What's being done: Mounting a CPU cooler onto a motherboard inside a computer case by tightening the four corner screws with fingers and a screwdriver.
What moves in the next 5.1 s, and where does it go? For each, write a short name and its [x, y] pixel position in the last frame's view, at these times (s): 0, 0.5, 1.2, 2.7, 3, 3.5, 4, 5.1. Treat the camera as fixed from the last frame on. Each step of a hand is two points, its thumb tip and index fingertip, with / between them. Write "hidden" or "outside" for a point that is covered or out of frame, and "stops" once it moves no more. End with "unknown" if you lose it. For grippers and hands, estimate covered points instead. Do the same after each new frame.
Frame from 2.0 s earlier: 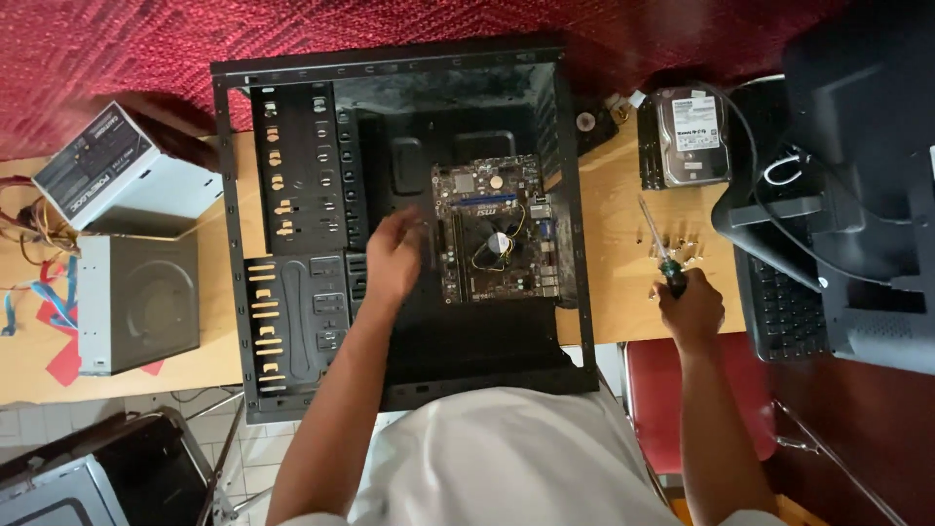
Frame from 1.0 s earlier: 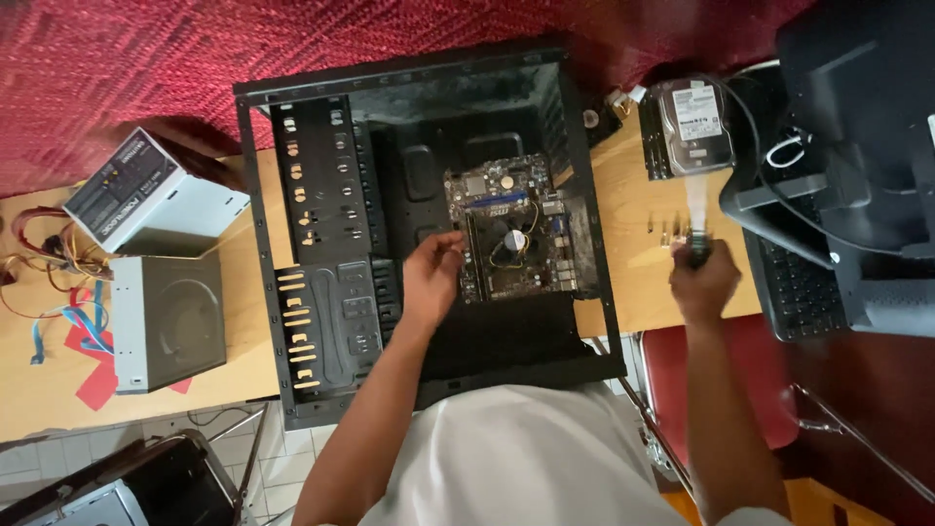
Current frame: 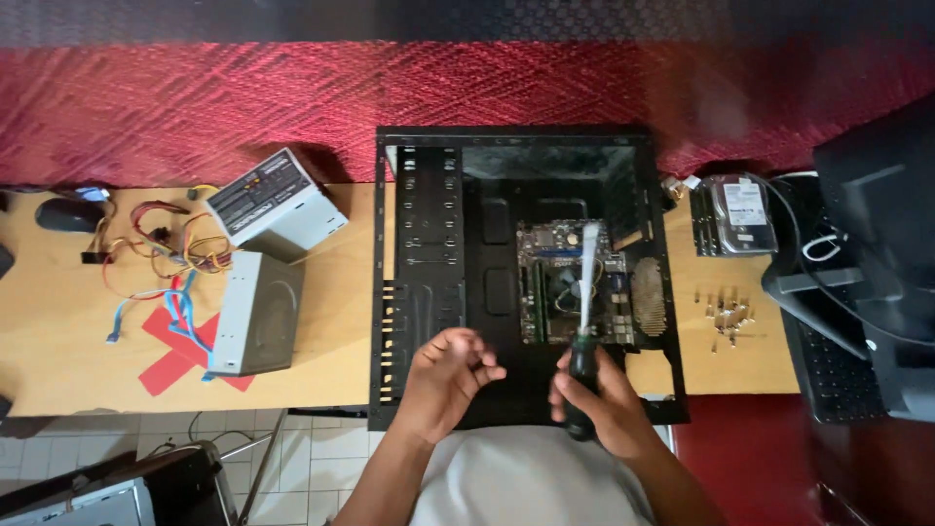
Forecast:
screwdriver with dark green handle: [584, 333] [541, 400] [578, 407] [587, 222] [580, 227] [577, 229] [577, 230] [565, 223]
small metal screw: hidden [452, 351] [492, 358] hidden hidden hidden hidden hidden
left hand: [464, 342]/[474, 345] [433, 350]/[449, 349] [481, 359]/[491, 349] [513, 254]/[514, 252] [514, 247]/[507, 239] [513, 251]/[482, 224] [515, 248]/[485, 227] [533, 257]/[526, 262]
right hand: [560, 377]/[560, 372] [559, 436]/[554, 390] [598, 444]/[590, 395] [597, 217]/[613, 202] [580, 232]/[596, 213] [576, 233]/[590, 214] [571, 235]/[584, 215] [561, 236]/[564, 207]

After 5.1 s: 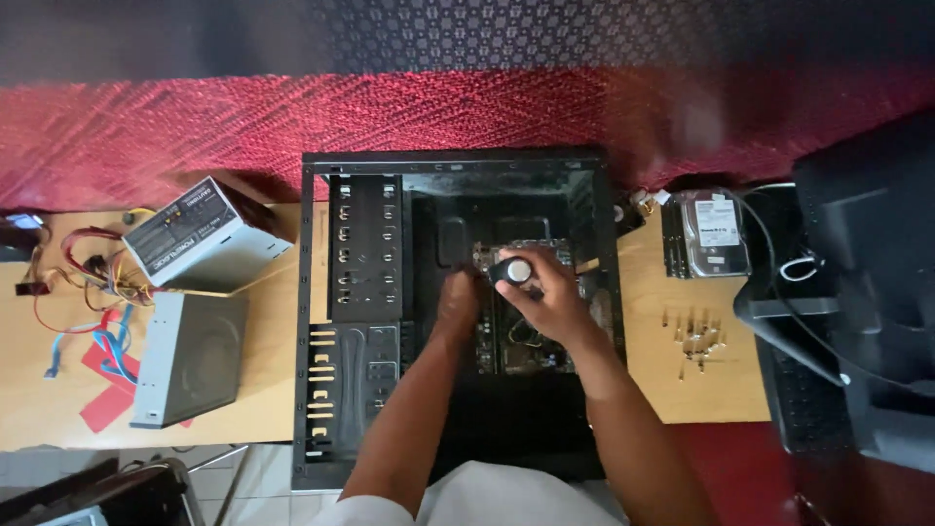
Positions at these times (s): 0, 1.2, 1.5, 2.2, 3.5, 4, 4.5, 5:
screwdriver with dark green handle: [505, 270] [497, 266] [491, 265] [486, 272] [491, 260] [496, 270] stops
left hand: [495, 284]/[489, 287] [494, 274]/[488, 276] [493, 274]/[486, 277] [487, 262]/[480, 265] [487, 269]/[487, 285] [488, 272]/[487, 280] [487, 277]/[485, 288] [487, 277]/[483, 290]
right hand: [501, 285]/[505, 253] [479, 279]/[496, 239] [481, 278]/[484, 243] [471, 292]/[481, 245] [490, 278]/[485, 241] [476, 292]/[484, 256] [476, 290]/[485, 255] [480, 283]/[486, 251]

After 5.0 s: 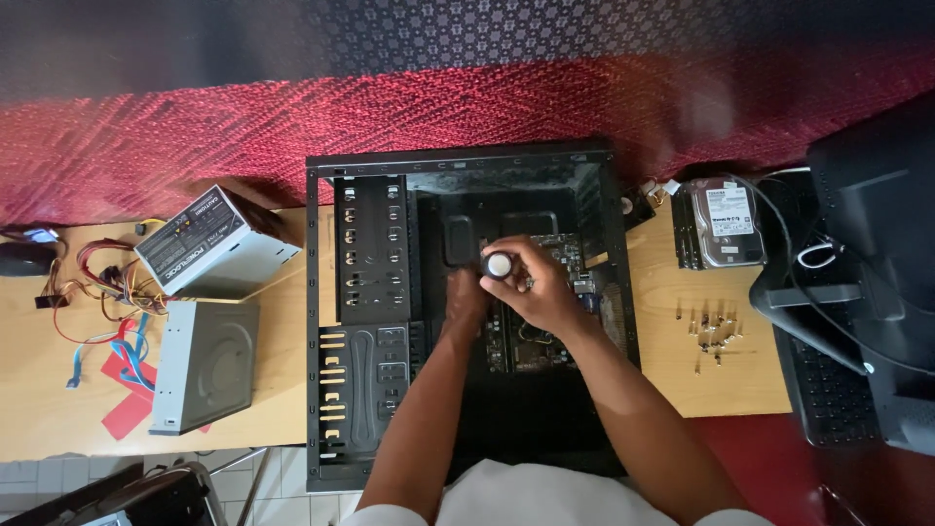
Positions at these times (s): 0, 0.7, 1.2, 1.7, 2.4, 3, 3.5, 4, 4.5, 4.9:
right hand: [484, 280]/[489, 247] [479, 286]/[495, 245] [493, 278]/[491, 242] [507, 271]/[495, 237] [509, 268]/[495, 235] [491, 281]/[498, 243] [490, 280]/[489, 241] [500, 273]/[492, 238] [488, 280]/[493, 242] [488, 279]/[490, 242]

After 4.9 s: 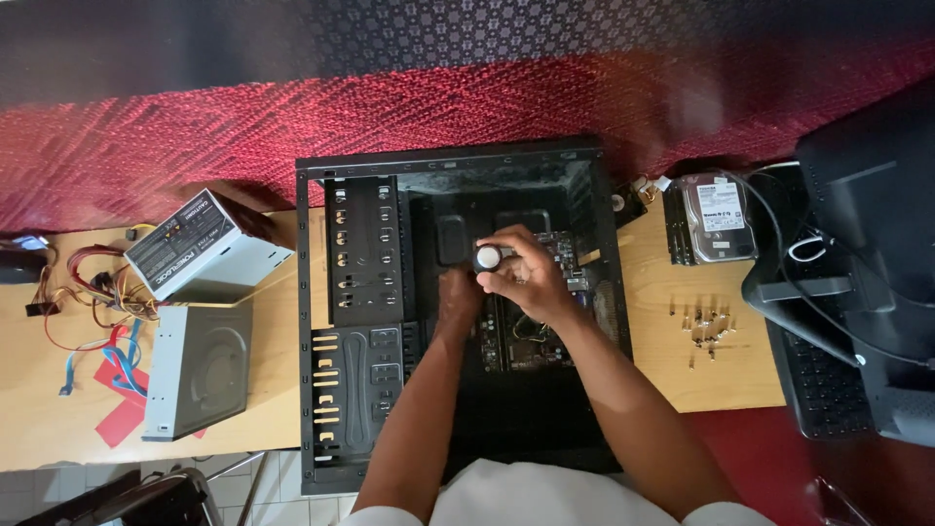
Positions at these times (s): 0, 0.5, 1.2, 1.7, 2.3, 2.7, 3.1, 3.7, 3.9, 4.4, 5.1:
left hand: [487, 270]/[481, 281] [485, 270]/[482, 277] [485, 271]/[481, 270] [489, 269]/[483, 271] [494, 262]/[485, 262] [487, 270]/[487, 271] [488, 264]/[478, 263] [488, 272]/[482, 276] [493, 269]/[479, 263] [489, 271]/[486, 278] [489, 275]/[484, 276]

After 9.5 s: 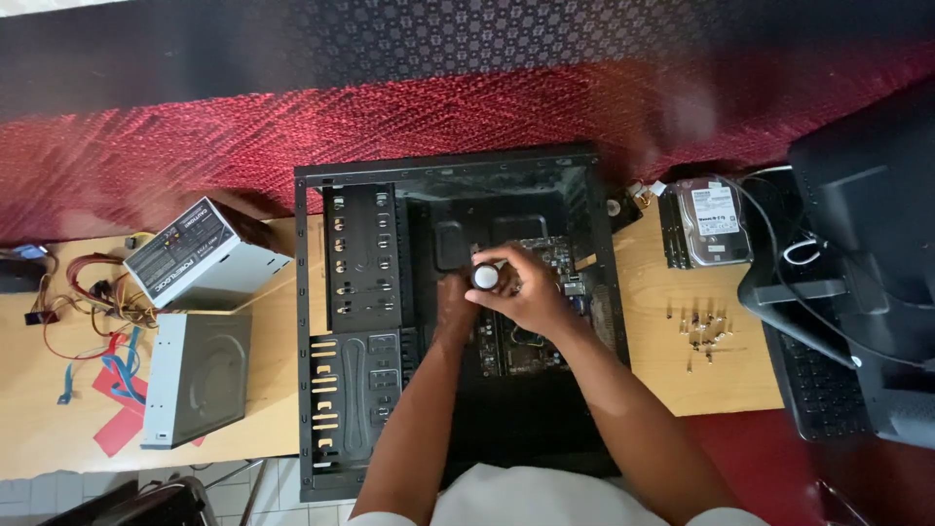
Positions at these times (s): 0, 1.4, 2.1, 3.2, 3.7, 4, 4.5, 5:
screwdriver with dark green handle: [485, 276] [518, 421] [725, 344] [606, 392] [525, 430] [540, 431] [558, 437] [569, 451]
small metal screw: hidden hidden hidden hidden [445, 399] [461, 411] [472, 422] [479, 441]
left hand: [483, 270]/[476, 268] [421, 388]/[428, 375] [408, 379]/[421, 386] [497, 420]/[501, 407] [452, 412]/[443, 393] [453, 421]/[439, 408] [472, 433]/[471, 422] [476, 447]/[478, 442]
right hand: [470, 295]/[478, 254] [558, 452]/[534, 414] [690, 368]/[709, 367] [574, 422]/[576, 420] [534, 457]/[529, 433] [549, 459]/[541, 430] [572, 461]/[561, 431] [589, 481]/[571, 449]

